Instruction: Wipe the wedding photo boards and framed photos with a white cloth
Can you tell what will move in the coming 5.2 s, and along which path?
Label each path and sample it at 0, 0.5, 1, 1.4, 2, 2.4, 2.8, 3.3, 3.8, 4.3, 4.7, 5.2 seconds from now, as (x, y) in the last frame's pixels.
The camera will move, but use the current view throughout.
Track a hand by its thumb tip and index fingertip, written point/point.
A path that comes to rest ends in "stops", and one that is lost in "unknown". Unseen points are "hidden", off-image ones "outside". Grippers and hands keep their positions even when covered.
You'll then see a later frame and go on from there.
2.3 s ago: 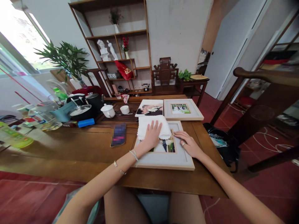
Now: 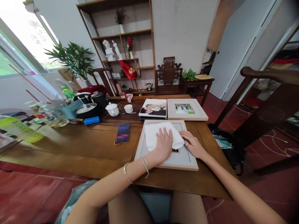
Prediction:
white cloth: (163, 136) (166, 151) (164, 138) (170, 130) (155, 131) (146, 154) (146, 133) (145, 126) (147, 144) (147, 137) (147, 129) (143, 155)
left hand: (167, 143)/(171, 131) (169, 158)/(174, 144) (167, 148)/(171, 133) (173, 137)/(180, 128) (159, 137)/(166, 132) (151, 163)/(159, 153) (149, 141)/(158, 131) (150, 133)/(157, 127) (154, 154)/(162, 140) (150, 148)/(159, 134) (149, 138)/(157, 126) (145, 167)/(157, 152)

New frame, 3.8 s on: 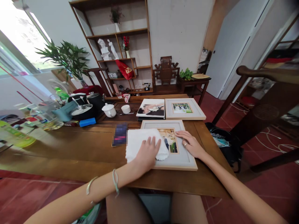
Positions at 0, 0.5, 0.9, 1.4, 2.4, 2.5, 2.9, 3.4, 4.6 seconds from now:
white cloth: (146, 145) (145, 138) (145, 130) (141, 157) (146, 134) (146, 135) (146, 145) (148, 143) (156, 151)
left hand: (152, 155)/(160, 140) (148, 149)/(158, 134) (147, 139)/(155, 126) (143, 170)/(156, 153) (149, 143)/(157, 130) (150, 145)/(157, 131) (150, 157)/(158, 139) (152, 154)/(158, 138) (160, 161)/(167, 146)

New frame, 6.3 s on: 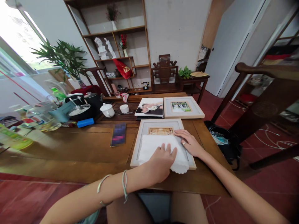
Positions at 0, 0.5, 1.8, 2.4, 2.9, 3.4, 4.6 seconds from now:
white cloth: (164, 152) (154, 140) (150, 131) (158, 160) (151, 127) (156, 157) (125, 150)
left hand: (167, 164)/(176, 148) (159, 149)/(165, 135) (153, 137)/(160, 126) (160, 173)/(173, 156) (152, 136)/(162, 123) (157, 171)/(172, 157) (120, 165)/(142, 144)
right hand: (183, 141)/(174, 136) (182, 141)/(173, 135) (183, 141)/(173, 136) (183, 141)/(173, 136) (181, 141)/(173, 136) (183, 141)/(177, 132) (179, 142)/(183, 129)

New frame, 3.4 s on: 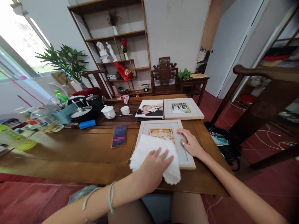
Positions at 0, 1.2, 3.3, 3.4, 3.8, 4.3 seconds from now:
white cloth: (156, 157) (126, 151) (138, 155) stops
framed wedding photo with golden backdrop: (163, 142) (162, 143) (233, 120) (218, 122) (196, 125) (191, 127)
framed wedding photo with green backdrop: (181, 108) (181, 108) (188, 128) (185, 132) (187, 144) (191, 149)
left hand: (157, 171)/(172, 157) (121, 165)/(143, 145) (181, 141)/(174, 141) (180, 144)/(173, 143) (184, 154)/(181, 152) (171, 135)/(170, 132)
right hand: (183, 141)/(176, 133) (178, 142)/(183, 129) (262, 128)/(256, 124) unknown

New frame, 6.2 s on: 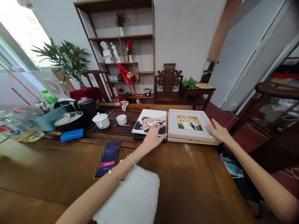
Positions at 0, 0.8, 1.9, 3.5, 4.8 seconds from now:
white cloth: (132, 196) (132, 196) (132, 196) (132, 196) (170, 181)
white wedding portrait photo board: (151, 121) (151, 122) (188, 185) (190, 185) (173, 203)
left hand: (165, 134)/(164, 127) (140, 128)/(137, 128) (148, 150)/(150, 149) unknown
right hand: (208, 124)/(211, 120) outside/(209, 218) (210, 172)/(200, 165) (210, 179)/(214, 181) (180, 183)/(176, 163)

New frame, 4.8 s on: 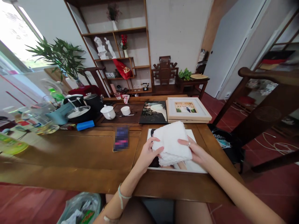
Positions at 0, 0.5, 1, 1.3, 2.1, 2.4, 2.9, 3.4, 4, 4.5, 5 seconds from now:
white cloth: (171, 143) (198, 120) (179, 131) (178, 130) (188, 143) (191, 146) (189, 138) (187, 135) (194, 136) (177, 148) (169, 159)
left hand: (164, 147)/(157, 141) (151, 137)/(151, 132) (158, 144)/(156, 134) (161, 147)/(159, 135) (155, 146)/(156, 137) (154, 144)/(156, 136) stops
right hand: (178, 141)/(175, 132) (198, 132)/(201, 120) (188, 145)/(176, 133) (185, 142)/(176, 133) (185, 144)/(179, 135) (185, 146)/(180, 137) (185, 144)/(177, 133) (187, 146)/(175, 133) (188, 143)/(180, 131) (176, 159)/(166, 146) (166, 172)/(159, 159)

